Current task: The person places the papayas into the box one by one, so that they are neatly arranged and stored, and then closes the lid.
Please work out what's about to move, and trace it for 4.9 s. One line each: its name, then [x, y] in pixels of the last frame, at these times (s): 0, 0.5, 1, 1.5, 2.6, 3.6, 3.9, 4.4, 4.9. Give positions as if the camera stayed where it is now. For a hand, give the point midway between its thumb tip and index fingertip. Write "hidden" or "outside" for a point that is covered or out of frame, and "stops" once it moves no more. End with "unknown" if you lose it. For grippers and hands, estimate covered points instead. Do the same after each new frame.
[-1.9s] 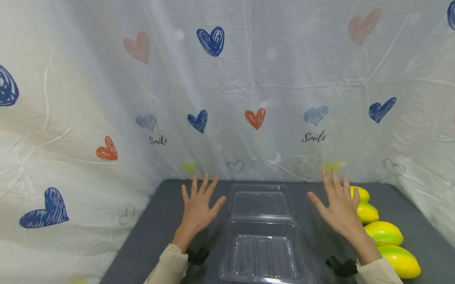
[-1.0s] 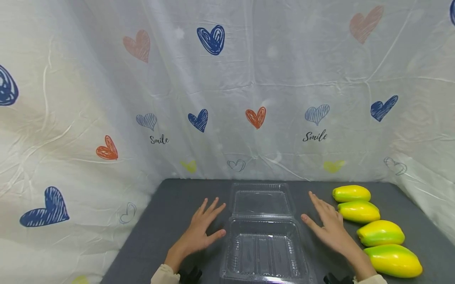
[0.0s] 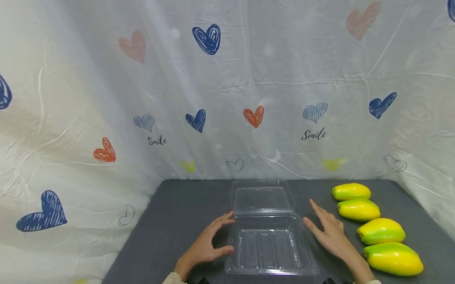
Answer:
right hand: [306, 209] [306, 209] [315, 206] [329, 206] [363, 220] [383, 235] [384, 240] [390, 244] [385, 246]

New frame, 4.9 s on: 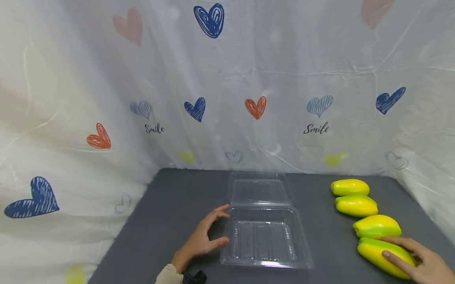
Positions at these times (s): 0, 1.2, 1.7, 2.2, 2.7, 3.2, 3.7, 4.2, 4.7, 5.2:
yellow-green papaya: [387, 258] [349, 229] [332, 217] [312, 208] [301, 202] [287, 198] [269, 198] [261, 200] stops
right hand: [381, 245] [346, 221] [331, 211] [313, 203] [301, 198] [290, 195] [270, 196] [263, 200] stops

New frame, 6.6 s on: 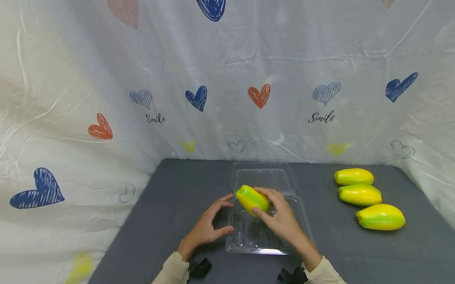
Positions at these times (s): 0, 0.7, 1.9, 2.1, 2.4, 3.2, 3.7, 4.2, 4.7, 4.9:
yellow-green papaya: [253, 200] [250, 207] stops
right hand: [251, 200] [248, 206] [248, 209] [248, 208] [249, 207] [258, 205] [278, 198] [299, 196] [334, 190] [347, 189]

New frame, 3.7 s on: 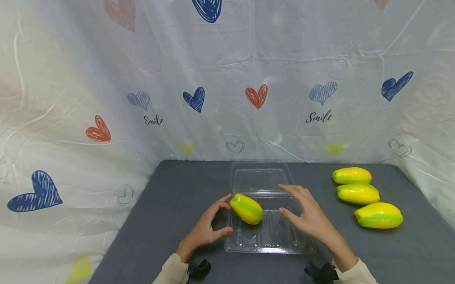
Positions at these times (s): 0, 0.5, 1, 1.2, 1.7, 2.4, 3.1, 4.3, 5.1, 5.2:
yellow-green papaya: [379, 215] [379, 215] [379, 215] [379, 215] [379, 215] [379, 215] [378, 216] [377, 221] [367, 212] [364, 211]
right hand: [277, 198] [298, 196] [332, 190] [344, 188] [358, 190] [374, 201] [375, 211] [368, 210] [358, 204] [356, 203]

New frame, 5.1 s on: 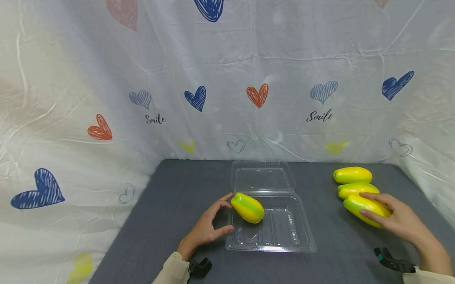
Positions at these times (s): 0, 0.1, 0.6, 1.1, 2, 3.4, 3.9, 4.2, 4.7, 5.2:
yellow-green papaya: [368, 211] [365, 209] [358, 200] [347, 198] [321, 198] [272, 205] [264, 211] [260, 216] [253, 226] [250, 230]
right hand: [359, 203] [357, 202] [353, 195] [342, 194] [316, 194] [268, 202] [259, 208] [255, 214] [248, 224] [243, 228]

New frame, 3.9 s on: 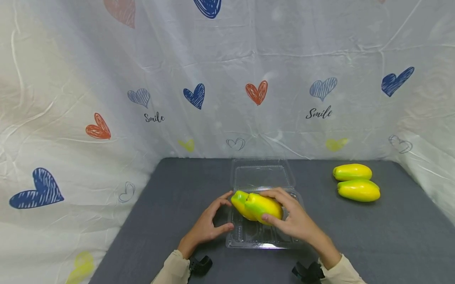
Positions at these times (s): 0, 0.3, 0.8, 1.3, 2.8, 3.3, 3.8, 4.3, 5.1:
yellow-green papaya: [264, 209] [259, 214] [253, 224] [250, 228] stops
right hand: [259, 206] [255, 212] [248, 222] [243, 226] [247, 227] [258, 215] [266, 205] [297, 191] [341, 184]

